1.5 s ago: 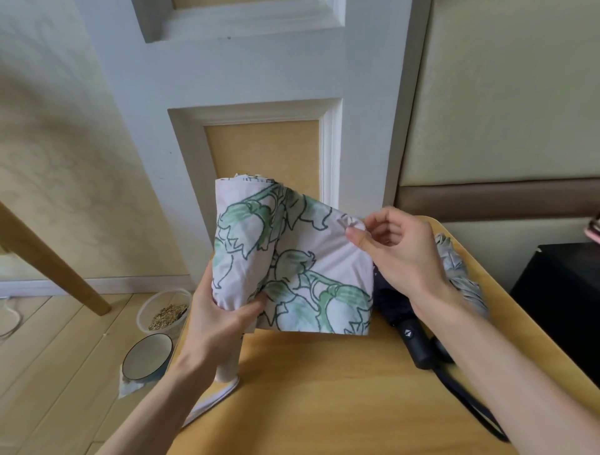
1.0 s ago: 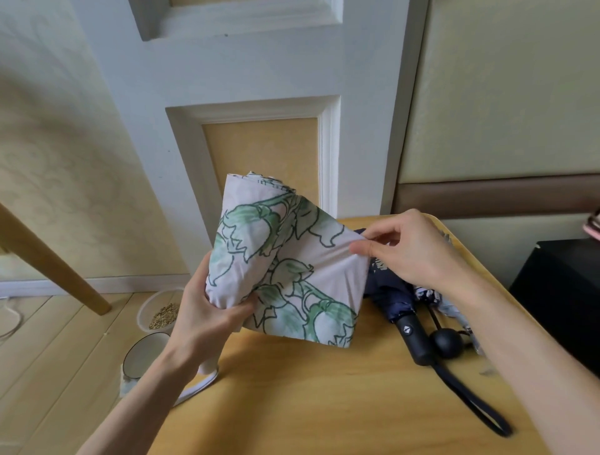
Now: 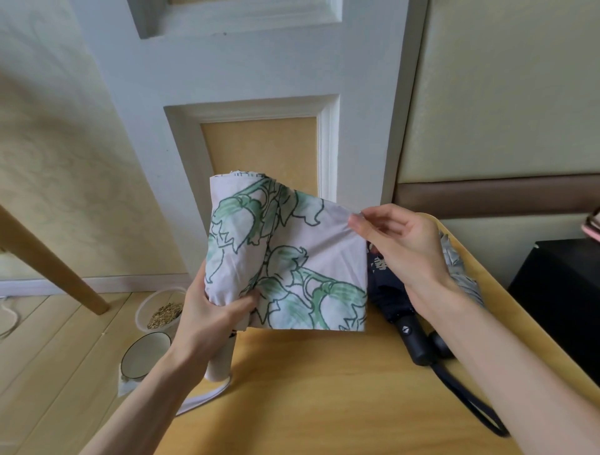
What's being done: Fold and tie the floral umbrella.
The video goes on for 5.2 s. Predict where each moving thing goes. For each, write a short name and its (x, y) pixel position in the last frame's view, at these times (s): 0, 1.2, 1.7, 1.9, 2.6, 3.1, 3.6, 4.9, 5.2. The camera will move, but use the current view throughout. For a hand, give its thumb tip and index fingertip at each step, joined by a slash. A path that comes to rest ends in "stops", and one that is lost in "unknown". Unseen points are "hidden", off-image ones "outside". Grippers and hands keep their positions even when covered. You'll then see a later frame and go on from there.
white and green floral umbrella: (241, 265) (228, 263) (281, 290) (266, 282) (270, 278) (281, 276) (234, 267) (225, 271) (222, 276)
left hand: (262, 299)/(245, 263) (259, 280)/(229, 252) (310, 327)/(301, 281) (284, 312)/(274, 301) (236, 272)/(264, 295) (289, 309)/(256, 238) (256, 292)/(251, 275) (263, 285)/(244, 269) (251, 294)/(235, 283)
right hand: (353, 221)/(360, 219) (332, 241)/(333, 246) (241, 236)/(250, 243) (260, 206)/(250, 200) (274, 198)/(289, 216) (287, 188)/(306, 211) (291, 235)/(297, 208) (304, 290)/(294, 233) (328, 269)/(323, 243)

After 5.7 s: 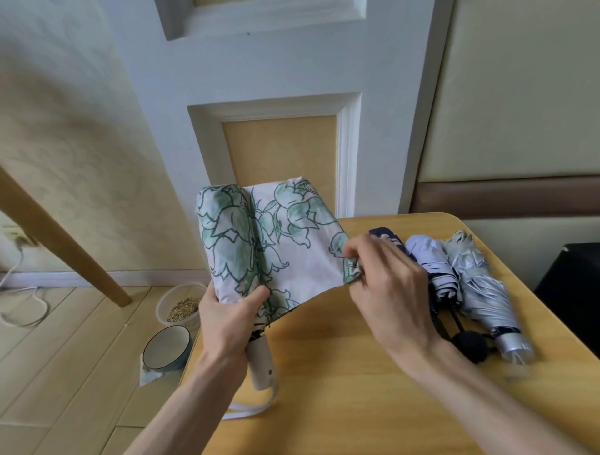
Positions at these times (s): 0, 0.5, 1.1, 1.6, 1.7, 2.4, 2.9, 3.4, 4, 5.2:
white and green floral umbrella: (239, 272) (241, 268) (262, 268) (260, 266) (259, 266) (257, 263) (259, 266) (254, 263) (241, 257) (300, 286)
left hand: (265, 289)/(250, 278) (265, 288)/(251, 274) (264, 307)/(266, 269) (261, 301)/(265, 268) (260, 302)/(265, 267) (262, 302)/(261, 270) (270, 296)/(268, 272) (267, 296)/(260, 275) (264, 282)/(253, 265) (323, 307)/(316, 285)
right hand: (369, 267)/(357, 253) (352, 268)/(356, 241) (352, 252)/(348, 230) (360, 268)/(365, 267) (361, 260)/(363, 263) (364, 240)/(364, 236) (370, 221)/(371, 208) (359, 237)/(357, 244) (337, 263)/(331, 266) (276, 215)/(276, 223)

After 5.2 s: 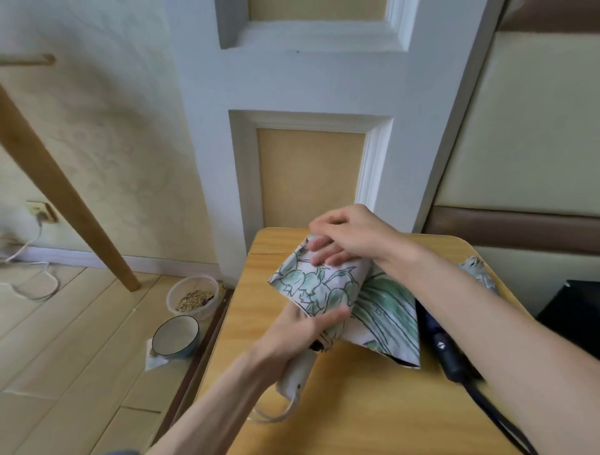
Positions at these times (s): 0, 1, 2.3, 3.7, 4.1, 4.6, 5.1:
white and green floral umbrella: (330, 291) (324, 280) (325, 275) (293, 272) (306, 274) (314, 274) (310, 268)
left hand: (350, 312)/(344, 291) (328, 311)/(329, 282) (332, 306)/(331, 279) (305, 298)/(297, 288) (315, 303)/(306, 290) (315, 308)/(312, 290) (319, 301)/(308, 282)
right hand: (315, 224)/(312, 230) (332, 205)/(344, 214) (332, 193)/(331, 191) (360, 237)/(361, 226) (392, 242)/(397, 238) (390, 257)/(394, 254) (407, 257)/(412, 247)

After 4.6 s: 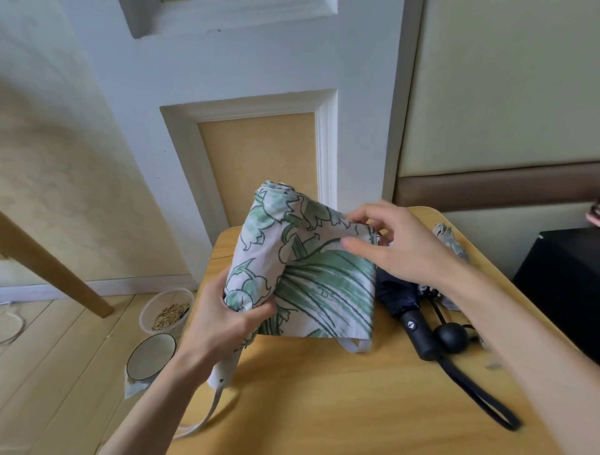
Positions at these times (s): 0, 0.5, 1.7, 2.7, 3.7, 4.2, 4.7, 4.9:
white and green floral umbrella: (261, 272) (253, 267) (240, 260) (228, 264) (229, 269) (223, 269) (221, 273) (226, 272)
left hand: (270, 308)/(263, 290) (270, 301)/(258, 281) (269, 259)/(260, 255) (240, 250)/(234, 237) (237, 251)/(239, 245) (247, 254)/(220, 237) (210, 244)/(226, 240) (205, 244)/(219, 238)
right hand: (340, 240)/(343, 236) (356, 237)/(362, 225) (297, 285)/(302, 249) (281, 298)/(282, 285) (285, 305)/(280, 298) (282, 308)/(273, 303) (281, 313)/(279, 284) (286, 311)/(280, 282)

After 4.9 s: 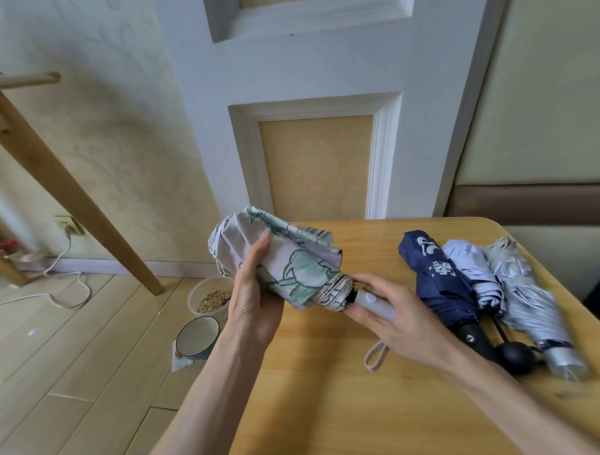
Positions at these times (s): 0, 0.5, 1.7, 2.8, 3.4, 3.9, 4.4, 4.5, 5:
white and green floral umbrella: (289, 265) (289, 264) (291, 263) (288, 275) (304, 284) (306, 282) (291, 286) stops
left hand: (273, 236)/(281, 232) (294, 243)/(307, 240) (312, 255)/(294, 242) (303, 255)/(304, 238) (318, 274)/(326, 256) (329, 281)/(339, 255) (317, 278)/(323, 256) (314, 278)/(322, 256) (313, 279)/(317, 254)
right hand: (346, 308)/(339, 280) (347, 311)/(334, 288) (332, 314)/(330, 271) (355, 277)/(343, 261) (352, 272)/(347, 262) (338, 287)/(332, 289) (340, 275)/(355, 283) (352, 278)/(354, 279) (347, 290)/(344, 293)

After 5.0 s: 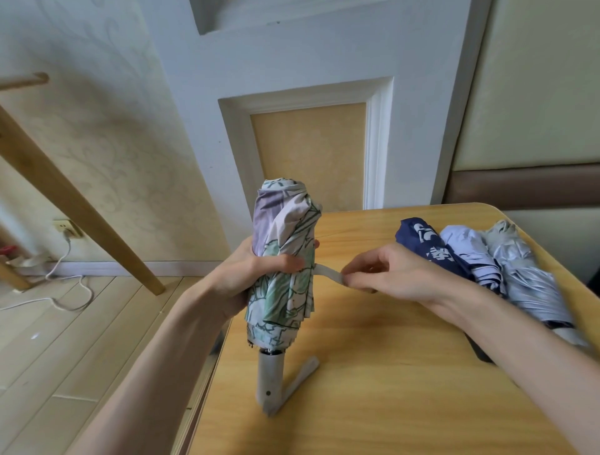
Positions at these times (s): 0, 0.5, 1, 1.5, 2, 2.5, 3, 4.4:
white and green floral umbrella: (281, 276) (276, 270) (294, 275) (303, 277) (308, 277) (315, 282) (316, 285) (317, 302)
left hand: (305, 267)/(310, 243) (299, 258)/(299, 238) (318, 259)/(310, 247) (335, 267)/(319, 236) (337, 276)/(325, 242) (349, 287)/(328, 240) (346, 293)/(323, 248) (352, 301)/(347, 278)
right hand: (342, 278)/(339, 281) (351, 252)/(348, 265) (348, 205)/(354, 228) (348, 216)/(351, 222) (352, 205)/(360, 213) (347, 215)/(354, 216) (351, 204)/(350, 219) (341, 218)/(349, 212)

